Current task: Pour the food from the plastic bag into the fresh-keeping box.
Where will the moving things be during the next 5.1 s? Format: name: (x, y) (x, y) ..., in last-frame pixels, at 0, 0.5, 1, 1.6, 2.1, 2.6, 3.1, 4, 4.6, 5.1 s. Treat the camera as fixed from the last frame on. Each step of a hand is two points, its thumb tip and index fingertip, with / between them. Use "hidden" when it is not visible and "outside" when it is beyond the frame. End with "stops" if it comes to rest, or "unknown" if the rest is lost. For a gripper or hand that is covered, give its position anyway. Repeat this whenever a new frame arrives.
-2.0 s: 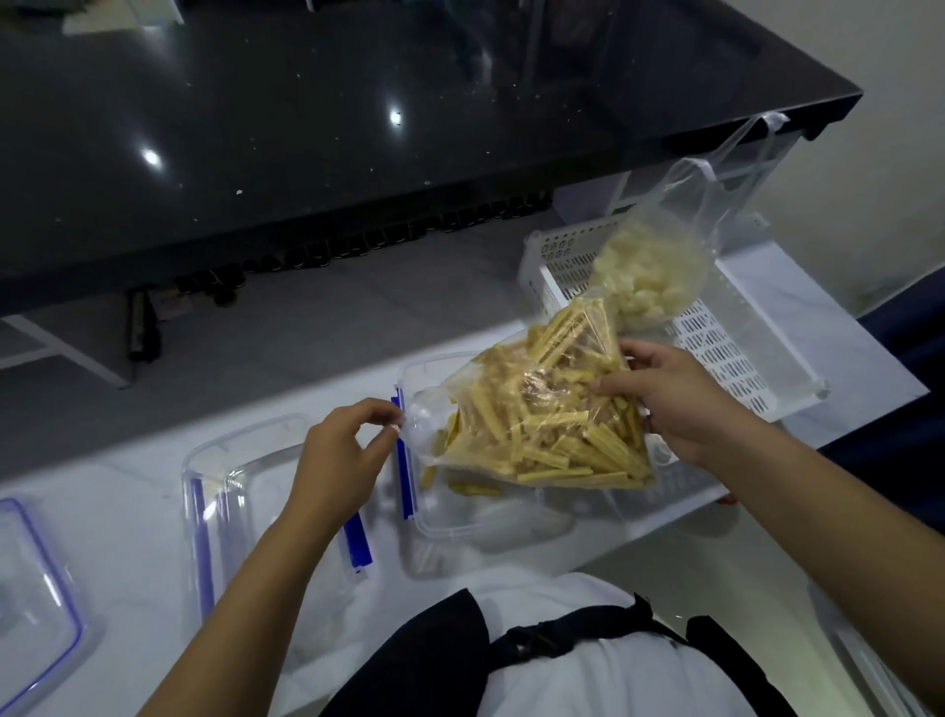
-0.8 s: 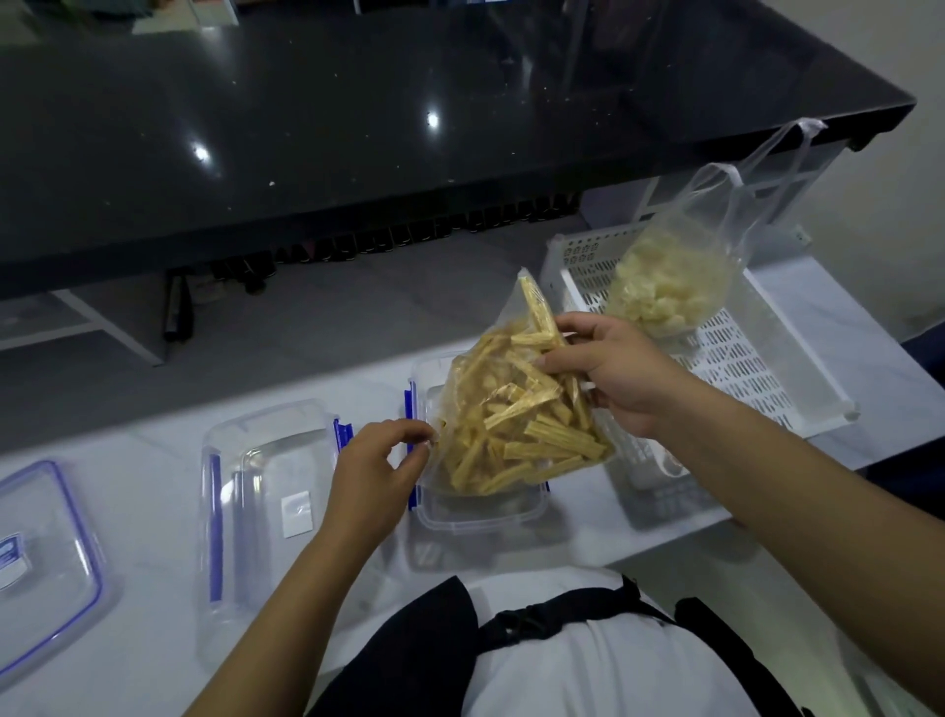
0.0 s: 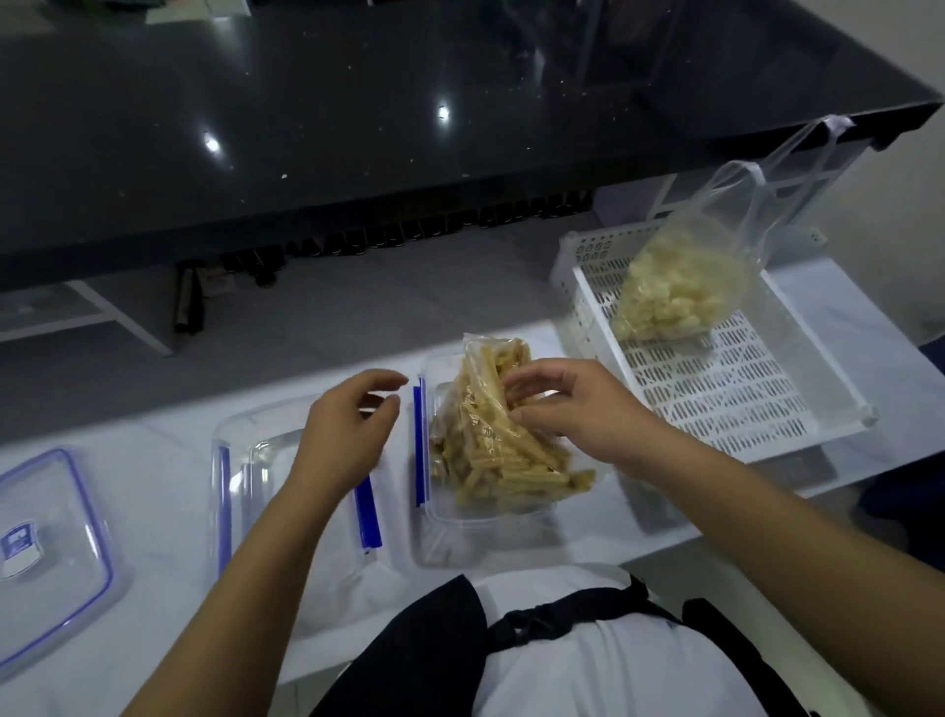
clear plastic food bag: (495, 429) (501, 426) (503, 419) (505, 425) (514, 418) (511, 408) (516, 377) (523, 331) (524, 340) (529, 322)
clear box with blue latches: (487, 446) (487, 446) (492, 451) (504, 467) stops
bunch of yellow food sticks: (495, 436) (498, 432) (500, 425) (502, 431) (510, 439) (507, 438) (508, 441) (504, 446) (503, 451) (505, 455)
left hand: (391, 393)/(407, 375) (442, 361)/(452, 343) (404, 392)/(414, 352) (441, 383)/(442, 379) (431, 352)/(439, 352) (446, 372)/(456, 364) (454, 371)/(455, 344) (444, 355)/(464, 349) (440, 374)/(462, 374) (447, 368)/(471, 366)
right hand: (513, 418)/(502, 384) (571, 471)/(562, 463) (604, 392)/(582, 400) (588, 371)/(584, 369) (596, 393)/(591, 379) (591, 404)/(590, 396) (592, 401)/(594, 383) (607, 382)/(591, 378) (588, 401)/(570, 397) (593, 390)/(574, 390)

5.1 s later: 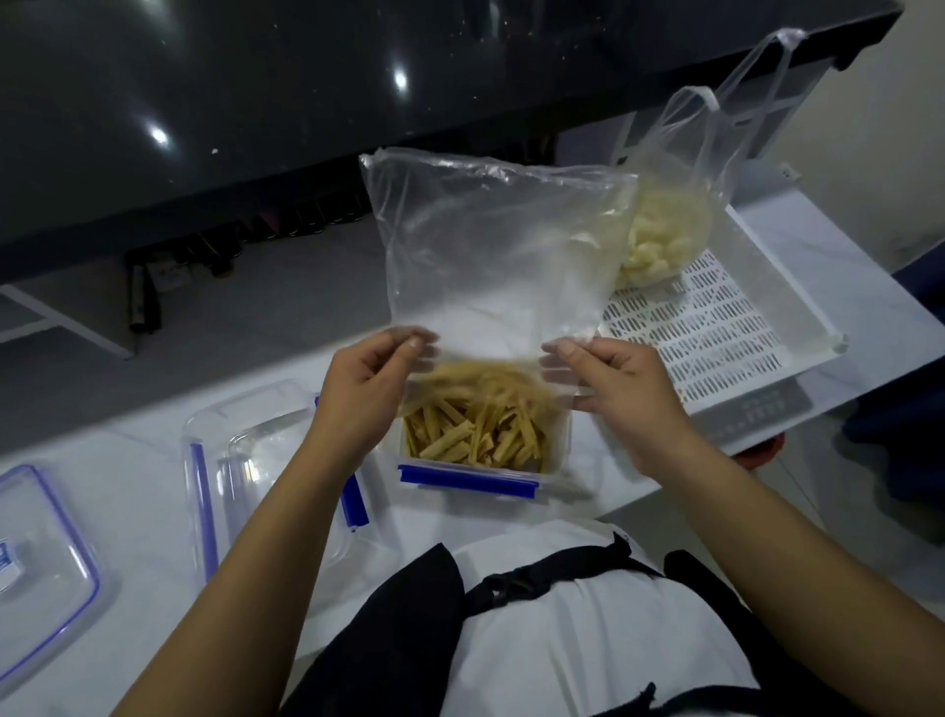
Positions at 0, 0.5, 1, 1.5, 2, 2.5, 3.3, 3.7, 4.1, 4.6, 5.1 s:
clear plastic food bag: (490, 281) (481, 294) (476, 275) (476, 257) (475, 249) (490, 253) (495, 246) (484, 257) (483, 229) (474, 205) (485, 238)
left hand: (411, 338)/(435, 333) (395, 335)/(423, 338) (387, 331)/(419, 333) (383, 321)/(423, 328) (378, 317)/(422, 325) (388, 303)/(432, 315) (397, 290)/(437, 302) (394, 301)/(430, 299) (384, 314)/(399, 285) (376, 313)/(388, 288) (380, 317)/(382, 285)
right hand: (562, 344)/(543, 346) (565, 351)/(549, 351) (564, 335)/(545, 341) (568, 324)/(545, 331) (567, 315)/(542, 322) (567, 328)/(548, 330) (578, 318)/(557, 322) (568, 311)/(547, 316) (571, 295)/(550, 304) (571, 290)/(550, 297) (576, 313)/(571, 291)

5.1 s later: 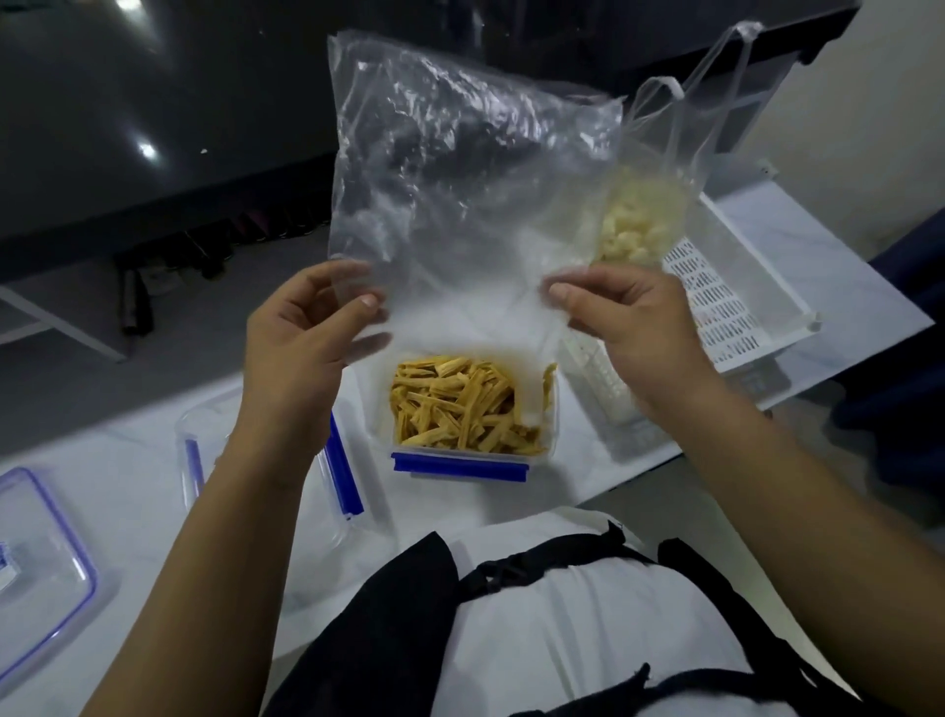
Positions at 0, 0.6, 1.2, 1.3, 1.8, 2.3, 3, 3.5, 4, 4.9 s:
clear plastic food bag: (465, 222) (498, 272) (631, 282) (662, 259) (697, 299) (675, 325) (693, 315) stops
clear box with blue latches: (468, 414) (468, 414) (468, 414) (468, 414) (468, 414) (468, 414) (468, 414) (468, 414) (465, 419) (400, 449)
bunch of yellow food sticks: (467, 405) (467, 405) (467, 405) (467, 405) (467, 405) (467, 405) (467, 405) (467, 405) (447, 416) (376, 451)
left hand: (367, 301)/(369, 270) (411, 282)/(411, 229) (645, 288)/(697, 246) (690, 258)/(755, 230) (705, 375)/(733, 389) (667, 340)/(650, 315) (696, 335)/(671, 289) (433, 546)/(359, 521) (285, 636)/(210, 598) (133, 660)/(68, 641)
right hand: (555, 291)/(549, 271) (611, 324)/(614, 309) (721, 387)/(777, 323) (727, 370)/(806, 281) (777, 310)/(746, 268) (712, 333)/(702, 307) (758, 319)/(709, 284) (536, 503)/(481, 406) (456, 481)/(424, 361) (240, 699)/(208, 599)

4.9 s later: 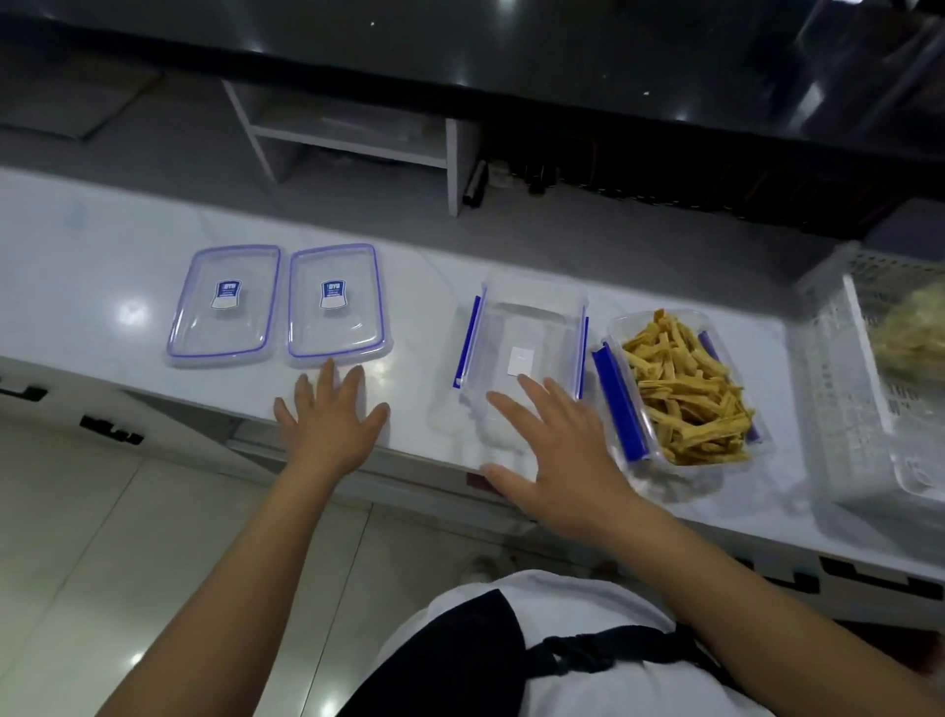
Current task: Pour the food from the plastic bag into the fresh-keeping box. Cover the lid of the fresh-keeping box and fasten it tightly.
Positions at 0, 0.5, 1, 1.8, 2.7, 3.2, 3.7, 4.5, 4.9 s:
clear box with blue latches: (682, 396) (682, 396) (682, 396) (682, 396) (682, 396) (682, 396) (682, 396) (658, 397) (661, 394)
clear box with blue latches: (523, 352) (523, 352) (523, 352) (523, 352) (523, 352) (511, 317) (486, 297) stops
clear lid with blue rim: (335, 300) (335, 300) (332, 315) (420, 275) (747, 370) (730, 407) (745, 441) (696, 418) (734, 438)
bunch of yellow food sticks: (685, 390) (685, 390) (685, 390) (685, 390) (685, 390) (685, 390) (685, 390) (670, 382) (667, 382)
left hand: (381, 401)/(351, 362) (319, 336)/(282, 330) (302, 339)/(280, 335) (383, 347)/(361, 312) (638, 415)/(616, 314) (559, 372)/(506, 294) (615, 398)/(605, 359) (625, 416)/(607, 383) (625, 415)/(607, 381)
right hand: (486, 457)/(494, 383) (346, 289)/(366, 289) (349, 271)/(363, 305) (423, 309)/(456, 239) (694, 376)/(788, 308) (676, 422)/(764, 349) (697, 456)/(779, 382) (652, 438)/(715, 365) (683, 456)/(756, 373)

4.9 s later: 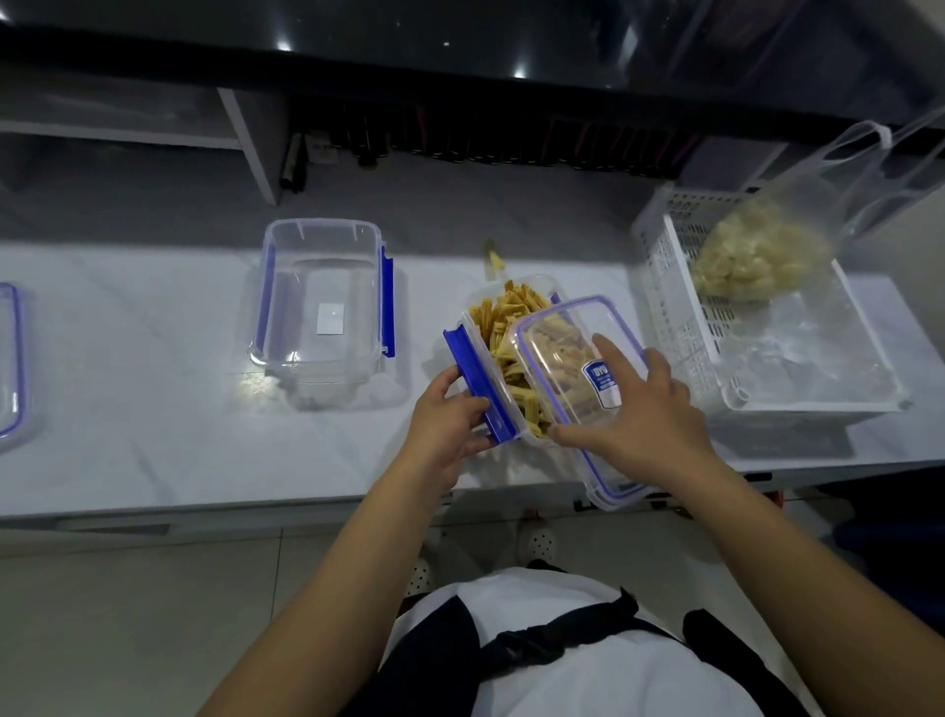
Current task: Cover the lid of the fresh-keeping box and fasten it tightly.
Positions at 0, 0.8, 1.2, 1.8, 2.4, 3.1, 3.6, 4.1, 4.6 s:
clear lid with blue rim: (594, 396) (555, 366) (650, 339) (731, 356) (843, 361) (847, 412) (779, 354) (588, 344) (548, 342)
bunch of yellow food sticks: (526, 355) (529, 353) (532, 374) (532, 374) (532, 374) (532, 374) (532, 374) (526, 363) (532, 346)
single yellow food stick: (495, 257) (495, 257) (495, 257) (529, 282) (568, 310) hidden hidden hidden hidden
single yellow food stick: hidden hidden hidden hidden (709, 304) (665, 312) (633, 317) hidden hidden
left hand: (492, 399)/(471, 365) (488, 393)/(476, 361) (482, 291)/(468, 257) (493, 257)/(494, 226) (577, 318)/(589, 299) (640, 312)/(644, 315) (590, 338)/(585, 318) (489, 379)/(459, 358) (496, 408)/(476, 359)
right hand: (547, 433)/(599, 332) (514, 400)/(564, 317) (619, 351)/(660, 288) (701, 379)/(733, 302) (779, 393)/(863, 307) (787, 428)/(863, 361) (743, 391)/(792, 301) (551, 382)/(595, 288) (486, 362)/(550, 294)

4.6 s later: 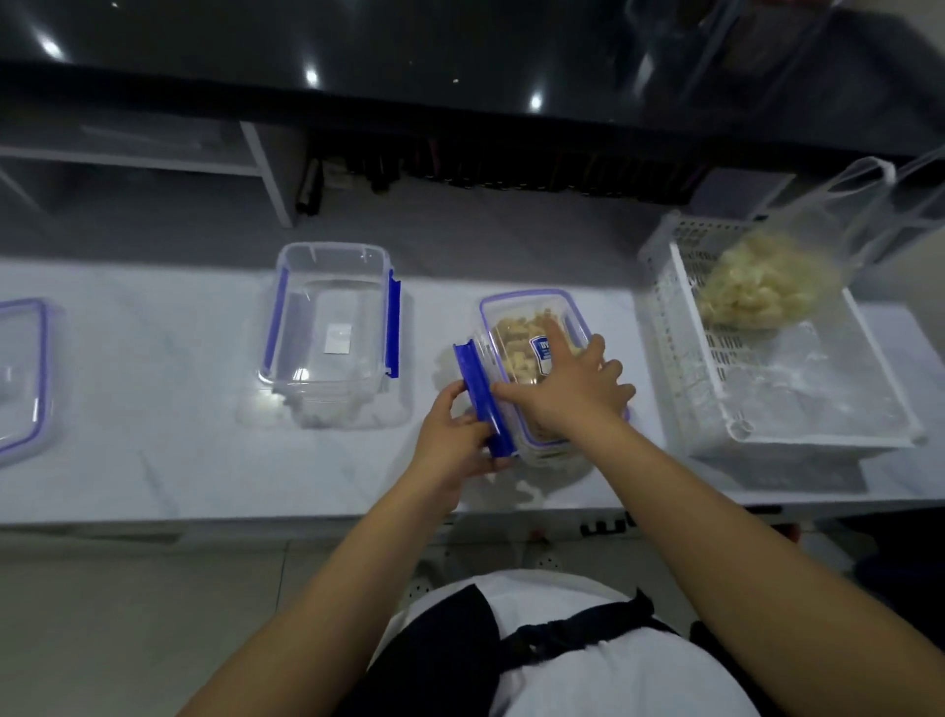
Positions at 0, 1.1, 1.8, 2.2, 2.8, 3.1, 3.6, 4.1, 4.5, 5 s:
clear box with blue latches: (532, 384) (526, 405) (526, 412) (530, 408) (532, 408) (530, 409) (530, 410) (535, 408) (536, 410) (560, 354)
clear lid with blue rim: (549, 367) (535, 399) (531, 406) (535, 402) (541, 402) (539, 403) (537, 404) (541, 403) (541, 405) (563, 348)
bunch of yellow food sticks: (534, 370) (531, 400) (526, 409) (528, 408) (533, 405) (531, 407) (532, 407) (536, 406) (536, 410) (560, 353)
left hand: (495, 431)/(478, 382) (476, 443)/(458, 391) (496, 419)/(472, 382) (492, 416)/(467, 367) (583, 452)/(561, 366) (586, 454)/(569, 370) (582, 452)/(568, 371) (587, 445)/(570, 363) (526, 508)/(482, 391) (541, 430)/(526, 351)
right hand: (486, 385)/(553, 319) (508, 434)/(528, 357) (526, 457)/(531, 366) (543, 465)/(507, 372) (587, 390)/(604, 348) (574, 394)/(580, 393) (572, 398)/(579, 373) (581, 391)/(593, 354) (550, 505)/(555, 408) (567, 427)/(562, 376)

